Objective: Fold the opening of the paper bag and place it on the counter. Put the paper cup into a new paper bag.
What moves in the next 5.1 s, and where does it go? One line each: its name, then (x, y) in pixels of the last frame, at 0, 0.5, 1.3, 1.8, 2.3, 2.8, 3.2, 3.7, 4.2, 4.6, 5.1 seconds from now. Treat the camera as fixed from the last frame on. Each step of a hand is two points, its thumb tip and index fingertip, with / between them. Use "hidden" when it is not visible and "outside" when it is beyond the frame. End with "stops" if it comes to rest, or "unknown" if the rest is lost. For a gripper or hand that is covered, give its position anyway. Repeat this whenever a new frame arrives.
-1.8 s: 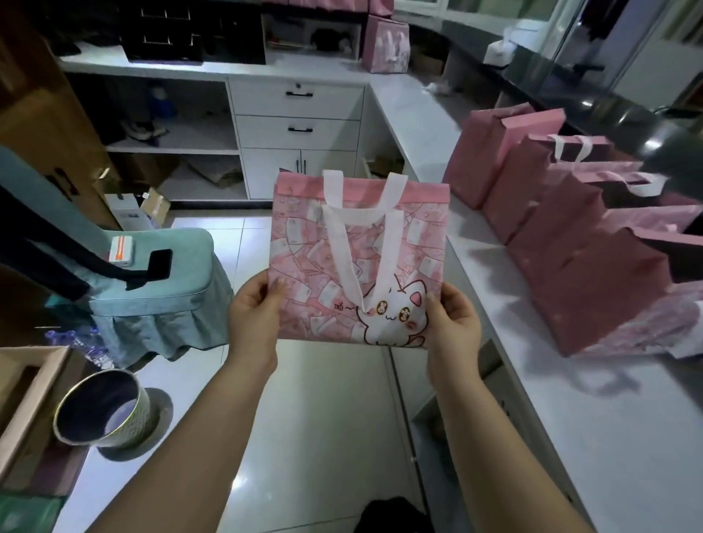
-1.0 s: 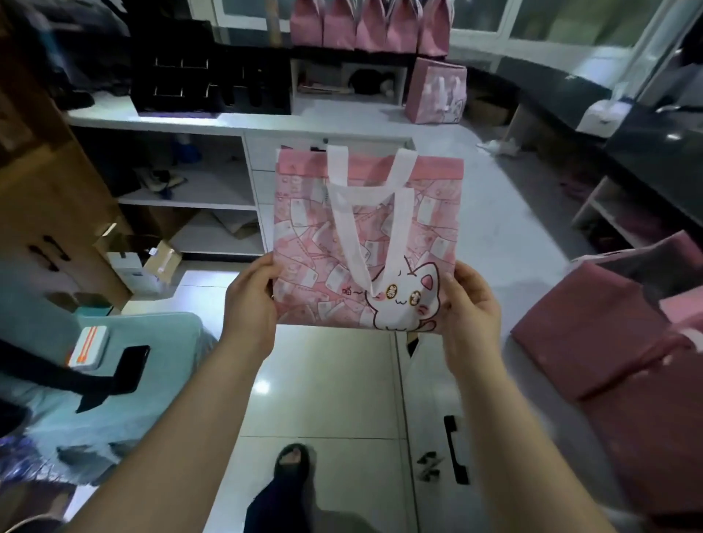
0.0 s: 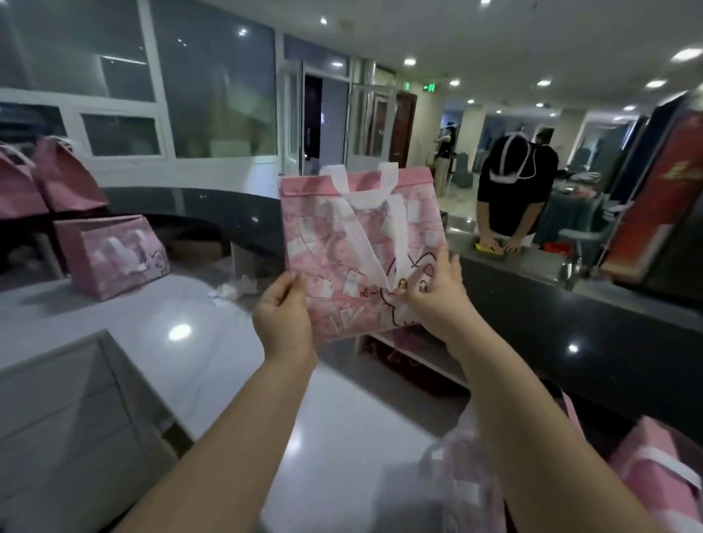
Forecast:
pink cat-print bag: (362, 253) (379, 236) (409, 269) (395, 256) (384, 248) (381, 257) (381, 257) hidden hidden hidden hidden
left hand: (301, 276)/(302, 269) (345, 238)/(343, 233) (329, 254)/(326, 239) (317, 245)/(312, 246) (310, 242)/(306, 233) (392, 271)/(401, 257) (542, 387)/(560, 370) unknown
right hand: (395, 283)/(442, 239) (346, 280)/(386, 238) (343, 273)/(372, 256) (343, 261)/(363, 246) (343, 261)/(350, 254) (409, 292)/(418, 275) (587, 459)/(599, 428) unknown

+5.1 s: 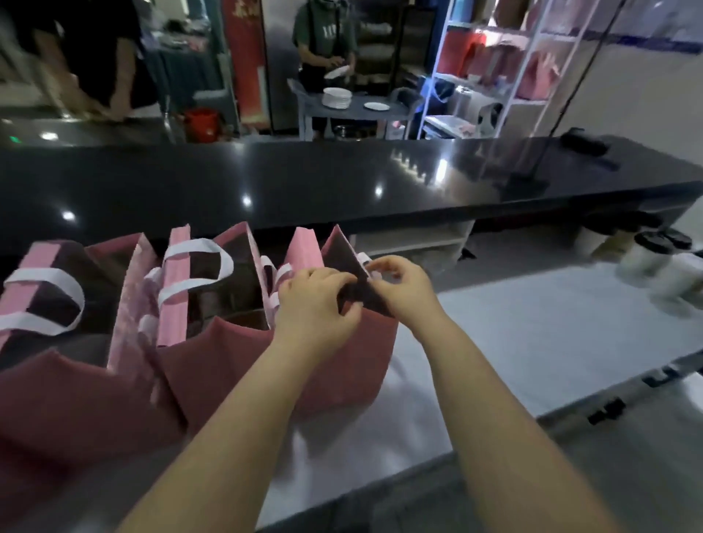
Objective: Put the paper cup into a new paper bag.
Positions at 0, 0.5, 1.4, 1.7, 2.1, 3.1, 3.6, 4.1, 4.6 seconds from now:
pink cat-print bag: (343, 330) (336, 327) (367, 327) (382, 331) (389, 343) (415, 396) (563, 437) outside outside
left hand: (355, 300)/(357, 282) (336, 309)/(356, 309) (343, 326)/(364, 325) (329, 310)/(343, 307) (352, 354)/(340, 339) (341, 398)/(339, 384) (480, 397)/(487, 392) outside (685, 308)/(698, 307)
right hand: (369, 277)/(365, 270) (382, 263)/(374, 255) (436, 277)/(417, 235) (448, 304)/(441, 262) (463, 313)/(455, 305) (496, 411)/(496, 406) (688, 499)/(696, 496) outside outside

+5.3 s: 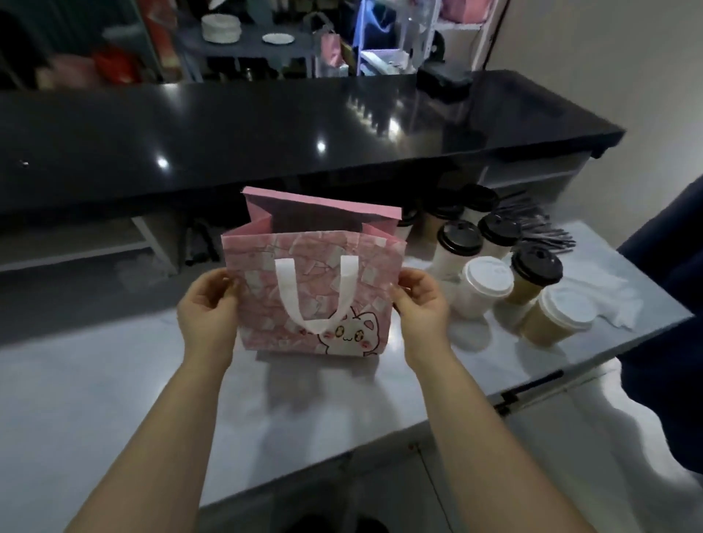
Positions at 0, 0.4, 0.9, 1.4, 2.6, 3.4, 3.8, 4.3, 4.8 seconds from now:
pink cat-print bag: (315, 280) (321, 289) (323, 296) (331, 304) stops
white paper cup with black lid: (405, 224) (405, 224) (405, 224) (405, 224) (393, 220) (386, 228) (394, 184) (318, 192) (319, 273)
left hand: (236, 283)/(237, 270) (265, 352)/(258, 337) (271, 370)/(271, 370) (238, 338)/(236, 336) (375, 187)/(383, 180) (371, 198)/(380, 184) (372, 177)/(378, 161) (289, 258)/(294, 246) (303, 309)/(282, 227)
right hand: (389, 285)/(392, 275) (384, 318)/(386, 309) (393, 331)/(394, 329) (415, 284)/(415, 280) (407, 211)/(399, 194) (388, 233)/(389, 192) (396, 197)/(395, 142) (328, 213)/(305, 129) (320, 296)/(296, 249)

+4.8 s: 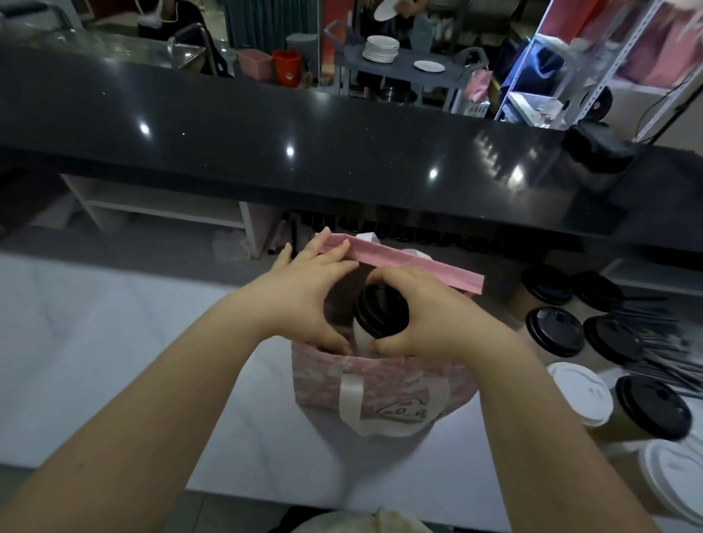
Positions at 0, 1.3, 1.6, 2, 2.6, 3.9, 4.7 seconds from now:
pink cat-print bag: (384, 352) (374, 359) (371, 358) (379, 323) (385, 311) stops
white paper cup with black lid: (379, 315) (331, 348) (328, 348) (347, 314) stops
brown paper cup with white lid: (665, 481) (665, 481) (665, 481) (665, 481) (665, 481) (650, 482) (624, 408)
left hand: (347, 348)/(359, 256) (345, 395)/(347, 265) (343, 394)/(344, 266) (367, 334)/(356, 240) (419, 268)/(417, 250) (622, 468)/(644, 447) (516, 347)/(512, 308)
right hand: (368, 345)/(363, 286) (326, 374)/(321, 306) (321, 372)/(320, 309) (362, 335)/(353, 265) (449, 279)/(448, 260) (653, 522)/(678, 459) (608, 452)/(617, 373)

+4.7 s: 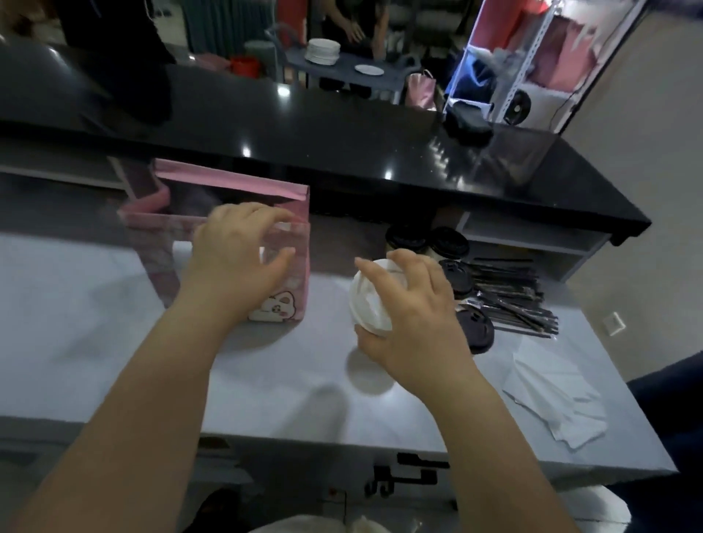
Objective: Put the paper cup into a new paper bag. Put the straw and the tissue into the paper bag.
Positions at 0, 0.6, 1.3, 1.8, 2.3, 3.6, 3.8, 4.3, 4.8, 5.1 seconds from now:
pink cat-print bag: (225, 244) (239, 254) (237, 257) (244, 261) (245, 262) stops
brown paper cup with white lid: (379, 298) (198, 115) (241, 201) (246, 235) (236, 250) (254, 270) (254, 270) (254, 270) hidden hidden
left hand: (288, 249)/(287, 217) (214, 201)/(224, 180) (198, 263)/(218, 165) (193, 278)/(228, 182) (186, 278)/(213, 177) (207, 213)/(220, 189) (233, 207)/(248, 197) (354, 263)/(366, 245) (464, 296)/(469, 281) (502, 303)/(504, 289)
right hand: (359, 332)/(363, 263) (236, 156)/(260, 91) (258, 226)/(270, 179) (262, 253)/(259, 206) (252, 268)/(247, 224) (235, 231)/(244, 231) (247, 230)/(252, 224) (381, 288)/(388, 269) (493, 316)/(494, 297) (514, 314)/(510, 301)

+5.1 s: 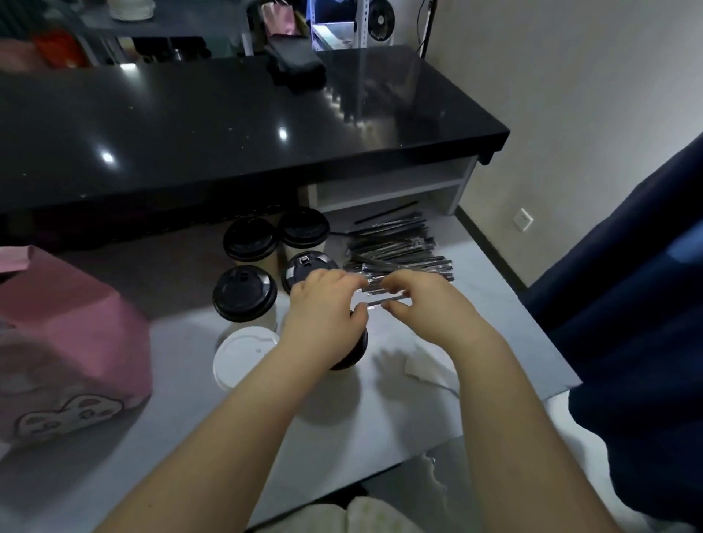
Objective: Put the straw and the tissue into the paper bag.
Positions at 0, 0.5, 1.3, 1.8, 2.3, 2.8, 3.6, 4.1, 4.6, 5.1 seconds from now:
pink cat-print bag: (64, 349) (64, 349) (64, 349) (64, 349) (64, 349) (22, 366) outside outside stops
wrapped black straws: hidden (404, 266) (404, 249) (318, 224) (60, 212) outside hidden hidden hidden hidden
left hand: (363, 298)/(364, 275) (387, 281)/(386, 268) (366, 263)/(371, 251) (271, 250)/(272, 230) outside outside outside outside (181, 308)/(201, 280) (415, 393)/(422, 369)
right hand: (384, 301)/(379, 284) (406, 277)/(394, 257) (423, 255)/(416, 250) (334, 232)/(347, 238) (80, 228)/(111, 239) outside outside outside (223, 321)/(221, 296) (442, 381)/(440, 361)

